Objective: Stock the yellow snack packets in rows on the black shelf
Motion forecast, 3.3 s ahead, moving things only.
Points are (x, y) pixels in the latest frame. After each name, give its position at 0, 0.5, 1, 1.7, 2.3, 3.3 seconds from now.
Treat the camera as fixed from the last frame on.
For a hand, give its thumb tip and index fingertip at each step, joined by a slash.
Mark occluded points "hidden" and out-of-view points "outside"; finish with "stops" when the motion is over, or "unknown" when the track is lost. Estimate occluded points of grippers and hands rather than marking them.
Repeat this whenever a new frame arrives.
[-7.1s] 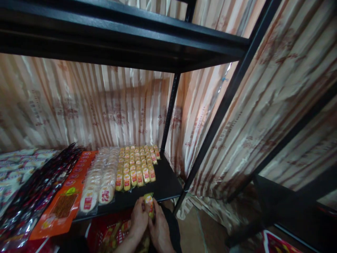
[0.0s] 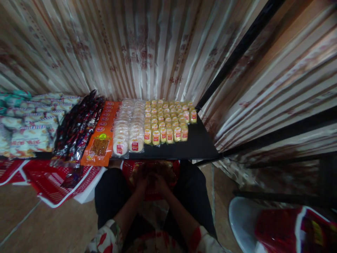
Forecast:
yellow snack packet with red label: hidden hidden (159, 178) (174, 169) (193, 159) (205, 141)
right hand: (154, 180)/(147, 175) (161, 177)/(154, 172) (164, 180)/(160, 171) (178, 173)/(176, 165) (198, 163)/(195, 162) (205, 148)/(206, 142)

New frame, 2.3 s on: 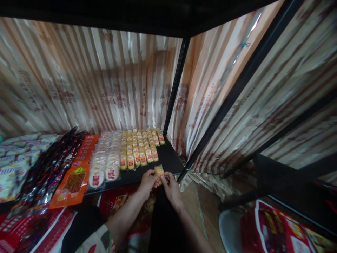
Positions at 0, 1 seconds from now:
yellow snack packet with red label: (159, 174) (171, 158)
right hand: (162, 176)/(162, 177) (171, 163)/(172, 159)

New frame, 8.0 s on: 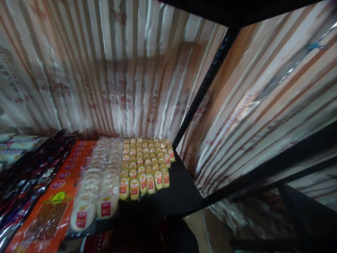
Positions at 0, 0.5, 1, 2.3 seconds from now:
yellow snack packet with red label: hidden hidden outside (179, 221)

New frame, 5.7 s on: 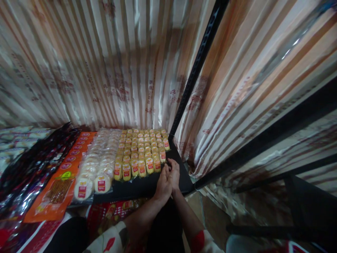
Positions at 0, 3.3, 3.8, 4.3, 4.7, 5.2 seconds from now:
yellow snack packet with red label: hidden hidden (125, 220) (133, 216) (147, 201) (167, 183)
left hand: (170, 173)/(167, 166) (116, 229)/(127, 216) (118, 228)/(118, 205) (128, 218)/(126, 201) (145, 203)/(142, 190) (165, 185)/(162, 173)
right hand: (167, 165)/(167, 160) (122, 223)/(121, 219) (126, 226)/(126, 221) (134, 225)/(134, 215) (151, 214)/(151, 200) (169, 191)/(170, 182)

